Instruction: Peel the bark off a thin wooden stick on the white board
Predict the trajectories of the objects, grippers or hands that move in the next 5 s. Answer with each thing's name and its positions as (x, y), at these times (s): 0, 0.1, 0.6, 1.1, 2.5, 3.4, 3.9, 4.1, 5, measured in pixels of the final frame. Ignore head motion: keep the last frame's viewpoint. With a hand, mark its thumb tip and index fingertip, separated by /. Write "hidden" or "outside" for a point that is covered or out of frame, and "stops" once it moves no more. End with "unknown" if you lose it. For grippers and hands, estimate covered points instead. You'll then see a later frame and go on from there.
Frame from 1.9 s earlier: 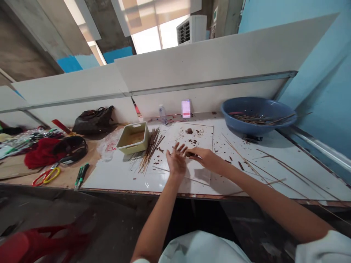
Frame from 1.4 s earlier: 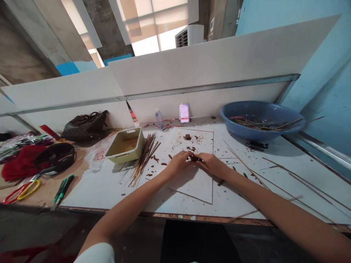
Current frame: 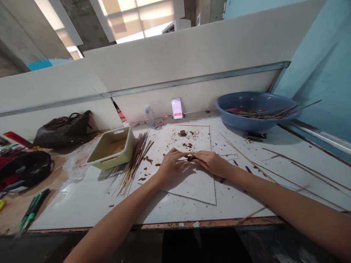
left hand: (190, 162)/(191, 156) (191, 162)/(191, 157) (190, 160)/(193, 157) (190, 161)/(190, 156) (190, 160)/(191, 161) (189, 159)/(188, 165) stops

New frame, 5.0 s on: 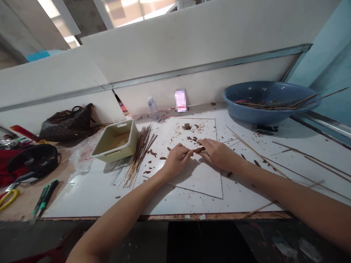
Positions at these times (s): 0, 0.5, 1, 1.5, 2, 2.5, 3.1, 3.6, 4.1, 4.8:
left hand: (193, 152)/(193, 159) (196, 154)/(196, 162) (188, 153)/(191, 160) (182, 146)/(183, 149) (195, 157)/(196, 153) (193, 156)/(193, 159) (196, 157)/(196, 152) (195, 155)/(195, 154) (196, 157)/(196, 155) (193, 155)/(193, 150)
right hand: (199, 154)/(195, 147) (196, 159)/(194, 156) (200, 156)/(202, 158) (205, 150)/(203, 149) (199, 159)/(194, 156) (201, 159)/(195, 158) (202, 159)/(193, 153) stops

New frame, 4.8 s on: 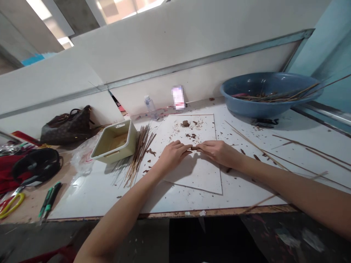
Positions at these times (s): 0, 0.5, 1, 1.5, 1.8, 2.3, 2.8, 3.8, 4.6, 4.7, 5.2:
left hand: (192, 152)/(192, 148) (189, 151)/(188, 150) (188, 151)/(188, 152) (187, 150)/(188, 151) (186, 150)/(187, 150) (185, 148)/(187, 151) (185, 148)/(187, 151) (196, 156)/(195, 153) (195, 155)/(196, 157) (195, 154)/(196, 154) (195, 155)/(196, 153)
right hand: (200, 154)/(194, 151) (200, 153)/(196, 151) (199, 152)/(194, 151) (200, 151)/(196, 149) (200, 151)/(195, 147) (204, 150)/(195, 144) (204, 150)/(197, 144) (198, 157)/(192, 152) (201, 158)/(195, 158) (201, 158)/(194, 155) (198, 156)/(194, 153)

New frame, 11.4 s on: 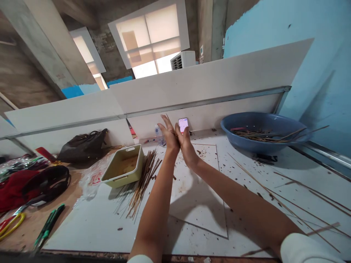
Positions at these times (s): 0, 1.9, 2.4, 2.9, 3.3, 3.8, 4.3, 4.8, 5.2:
thin wooden stick: hidden (179, 127) (168, 129) (194, 145) (185, 142) (183, 142) stops
brown bark strip: hidden hidden hidden (198, 146) (201, 150) (199, 153) (200, 154) (207, 155) (211, 154)
left hand: (159, 117)/(163, 107) (182, 127)/(184, 119) (184, 125)/(181, 118) (185, 132)/(193, 133) (164, 126)/(171, 139) (159, 122)/(164, 137) (164, 125)/(164, 137) (154, 122)/(157, 137) (147, 122)/(156, 136)

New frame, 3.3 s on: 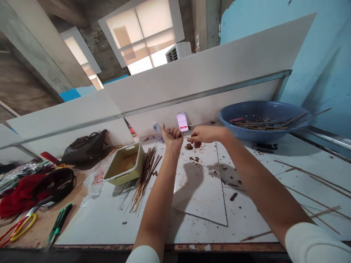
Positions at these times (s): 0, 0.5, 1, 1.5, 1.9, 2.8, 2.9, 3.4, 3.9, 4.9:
thin wooden stick: (181, 137) (178, 137) (179, 136) (176, 137) (178, 137) (180, 135) (179, 134) (126, 131) (193, 173) (196, 176)
brown bark strip: (197, 144) (195, 146) (196, 147) (202, 148) (207, 147) (191, 152) (189, 152) (182, 155) (198, 173) (197, 176)
left hand: (160, 122)/(167, 135) (154, 119)/(160, 133) (159, 121)/(160, 133) (149, 119)/(153, 134) (142, 120)/(152, 133) (157, 118)/(164, 129) (160, 117)/(166, 128) (149, 121)/(148, 123) (193, 175)/(194, 172) (195, 177)/(199, 174)
right hand: (183, 142)/(193, 147) (175, 140)/(188, 151) (175, 140)/(188, 151) (181, 143)/(194, 152) (187, 143)/(199, 151) (184, 136)/(186, 142) (183, 136)/(184, 141) (193, 150)/(194, 153) (209, 173)/(210, 175) (202, 176)/(199, 177)

